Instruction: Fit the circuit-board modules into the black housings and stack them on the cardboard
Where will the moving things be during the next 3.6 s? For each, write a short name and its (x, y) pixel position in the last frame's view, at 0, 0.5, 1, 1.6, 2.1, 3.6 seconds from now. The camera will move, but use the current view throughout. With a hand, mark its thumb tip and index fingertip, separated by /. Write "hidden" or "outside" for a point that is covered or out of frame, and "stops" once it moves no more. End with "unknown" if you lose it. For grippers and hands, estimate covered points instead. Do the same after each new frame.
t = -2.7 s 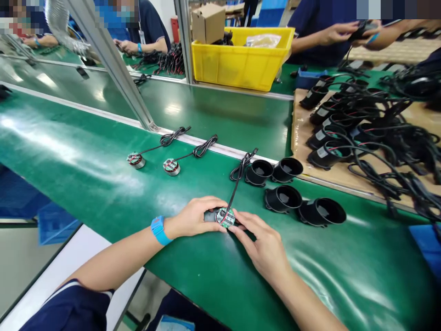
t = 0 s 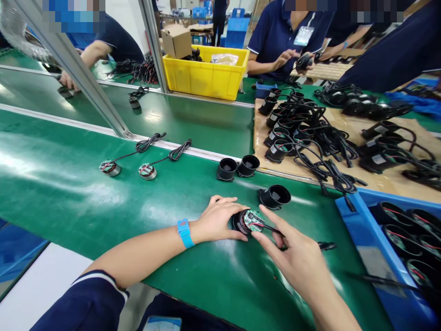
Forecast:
round circuit-board module with cable: (252, 221) (250, 221) (237, 215) (245, 246) (298, 241) (252, 234)
black cylindrical housing: (240, 222) (238, 222) (229, 215) (245, 247) (289, 237) (250, 235)
left hand: (250, 244)/(251, 211) (250, 245)/(248, 211) (238, 237)/(236, 206) (237, 275)/(251, 226) unknown
right hand: (257, 232)/(259, 210) (252, 228)/(255, 214) (243, 225)/(243, 208) (244, 271)/(242, 216) (281, 246)/(308, 224) (252, 246)/(262, 216)

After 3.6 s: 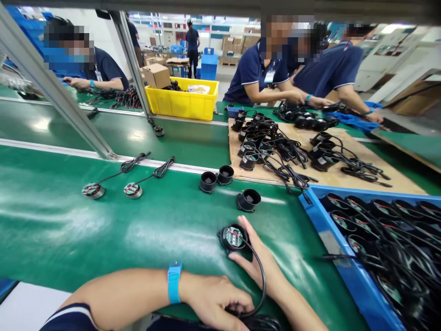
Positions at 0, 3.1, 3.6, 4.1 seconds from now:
round circuit-board module with cable: (158, 131) (191, 127) (186, 214) (177, 214)
black cylindrical housing: (208, 181) (208, 181) (211, 152) (214, 205)
left hand: outside/(241, 322) (195, 135)/(190, 133) (190, 234)/(190, 207) (192, 226)/(190, 208)
right hand: (236, 248)/(242, 219) (240, 191)/(240, 179) (207, 152)/(209, 145) (217, 210)/(206, 203)

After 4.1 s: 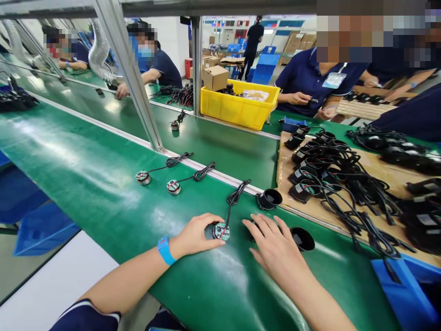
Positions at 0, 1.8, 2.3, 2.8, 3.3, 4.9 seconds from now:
round circuit-board module with cable: (218, 232) hidden (259, 247) (251, 244) (238, 236) (243, 241)
black cylindrical housing: (254, 230) (254, 246) (245, 247) (243, 244) (238, 239) (242, 242)
left hand: (224, 243)/(225, 222) (256, 274)/(250, 210) (250, 265)/(256, 233) (246, 259)/(250, 234) (242, 265)/(241, 229) outside/(272, 330)

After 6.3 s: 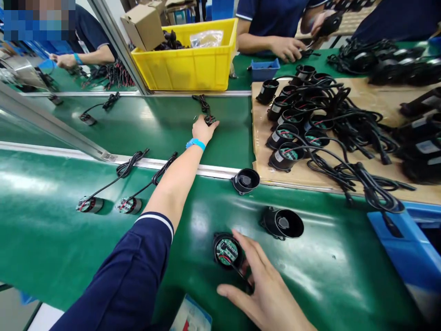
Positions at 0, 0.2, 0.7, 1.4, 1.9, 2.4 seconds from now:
round circuit-board module with cable: (227, 251) (227, 252) (227, 269) (229, 274) (229, 270) (227, 269)
round circuit-board module with cable: (209, 120) (212, 132) (180, 212) stops
black cylindrical housing: (226, 251) (227, 252) (227, 268) (231, 275) (230, 272) (228, 272)
left hand: (218, 123)/(208, 118) (221, 137)/(212, 132) (206, 281)/(196, 229) (225, 285)/(233, 263) (232, 288)/(234, 250) (232, 289)/(234, 253)
right hand: (225, 282)/(233, 232) (227, 269)/(230, 238) (232, 285)/(230, 265) (237, 285)/(232, 262) (228, 287)/(235, 247) (228, 268)/(231, 254)

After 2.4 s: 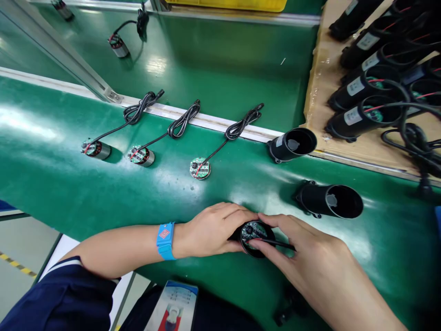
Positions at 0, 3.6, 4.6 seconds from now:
round circuit-board module with cable: (118, 46) (118, 46) (195, 53)
left hand: (257, 255)/(261, 220) (268, 261)/(269, 226) (212, 52)/(205, 44)

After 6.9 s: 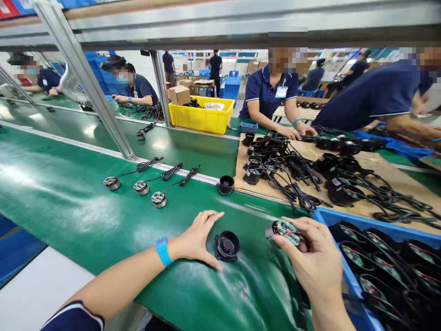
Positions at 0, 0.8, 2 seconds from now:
round circuit-board module with cable: (284, 234) (229, 240) (221, 222)
black cylindrical housing: (227, 246) (224, 246) (215, 223)
left hand: (222, 275)/(224, 213) (229, 269)/(231, 235) (218, 235)/(218, 213)
right hand: (274, 231)/(282, 221) (226, 246)/(230, 235) (247, 237)/(244, 227)

